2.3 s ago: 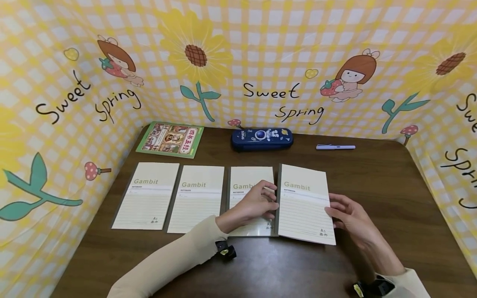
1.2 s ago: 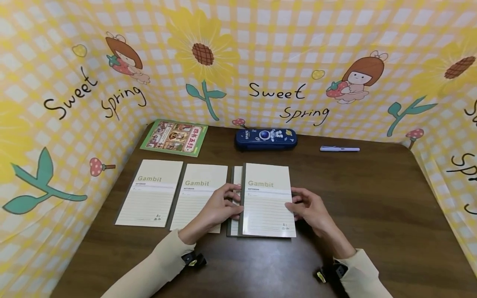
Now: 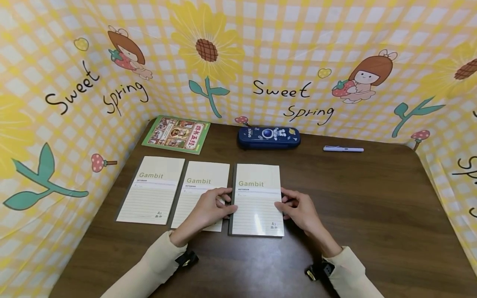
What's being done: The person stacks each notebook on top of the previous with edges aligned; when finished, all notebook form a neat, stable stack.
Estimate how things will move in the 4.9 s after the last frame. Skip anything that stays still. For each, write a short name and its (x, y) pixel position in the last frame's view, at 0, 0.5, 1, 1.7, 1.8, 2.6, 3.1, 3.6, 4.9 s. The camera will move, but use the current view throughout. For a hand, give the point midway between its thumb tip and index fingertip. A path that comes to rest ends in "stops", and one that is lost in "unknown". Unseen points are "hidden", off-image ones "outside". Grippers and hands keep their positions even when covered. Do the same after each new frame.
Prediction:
cream Gambit notebook: (200, 195) (200, 195) (200, 195) (200, 195) (202, 195) (201, 202) (200, 210) stops
left hand: (227, 198) (226, 194) (212, 201) (196, 210) (197, 213) (197, 224) (195, 231) (184, 218) (164, 220)
right hand: (270, 196) (271, 192) (259, 192) (210, 221) (205, 225) (202, 243) (201, 252) (205, 238) (217, 236)

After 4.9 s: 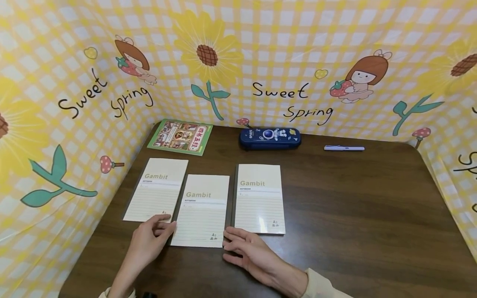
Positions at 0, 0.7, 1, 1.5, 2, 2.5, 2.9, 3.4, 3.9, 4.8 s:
cream Gambit notebook: (200, 210) (199, 215) (199, 214) (200, 204) (214, 187) (244, 185) (257, 188) (260, 194) stops
left hand: (168, 219) (165, 227) (165, 226) (163, 215) (178, 201) (209, 199) (223, 200) (227, 205) stops
right hand: (219, 234) (214, 233) (210, 233) (214, 225) (233, 210) (260, 208) (271, 208) (274, 213) (274, 215) (266, 209)

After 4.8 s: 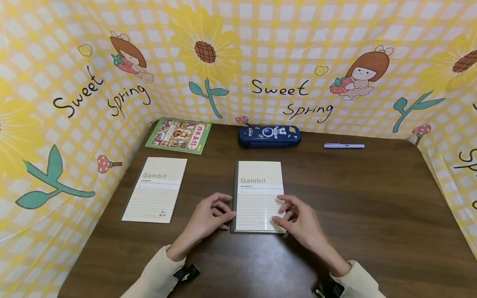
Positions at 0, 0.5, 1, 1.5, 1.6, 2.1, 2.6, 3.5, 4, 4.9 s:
cream Gambit notebook: (154, 190) (154, 190) (154, 190) (155, 188) (154, 188) (157, 189) (166, 191) (181, 193) (181, 194) (183, 199)
left hand: (226, 206) (203, 203) (167, 203) (150, 205) (149, 206) (154, 213) (167, 224) (185, 225) (157, 204) (148, 204)
right hand: (266, 208) (233, 209) (201, 212) (167, 221) (162, 222) (161, 227) (177, 223) (193, 219) (194, 199) (200, 192)

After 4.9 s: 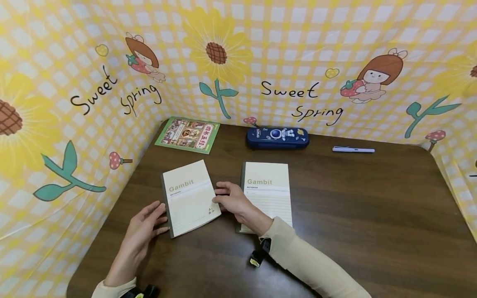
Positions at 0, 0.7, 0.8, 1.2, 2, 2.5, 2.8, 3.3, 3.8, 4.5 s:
cream Gambit notebook: (190, 197) (194, 197) (199, 194) (220, 190) (255, 193) (266, 194) (270, 195) (266, 198) stops
left hand: (156, 201) (163, 204) (167, 202) (189, 196) (222, 195) (233, 196) stops
right hand: (207, 191) (210, 192) (214, 191) (236, 190) (270, 197) (281, 199) (284, 201) (281, 204) stops

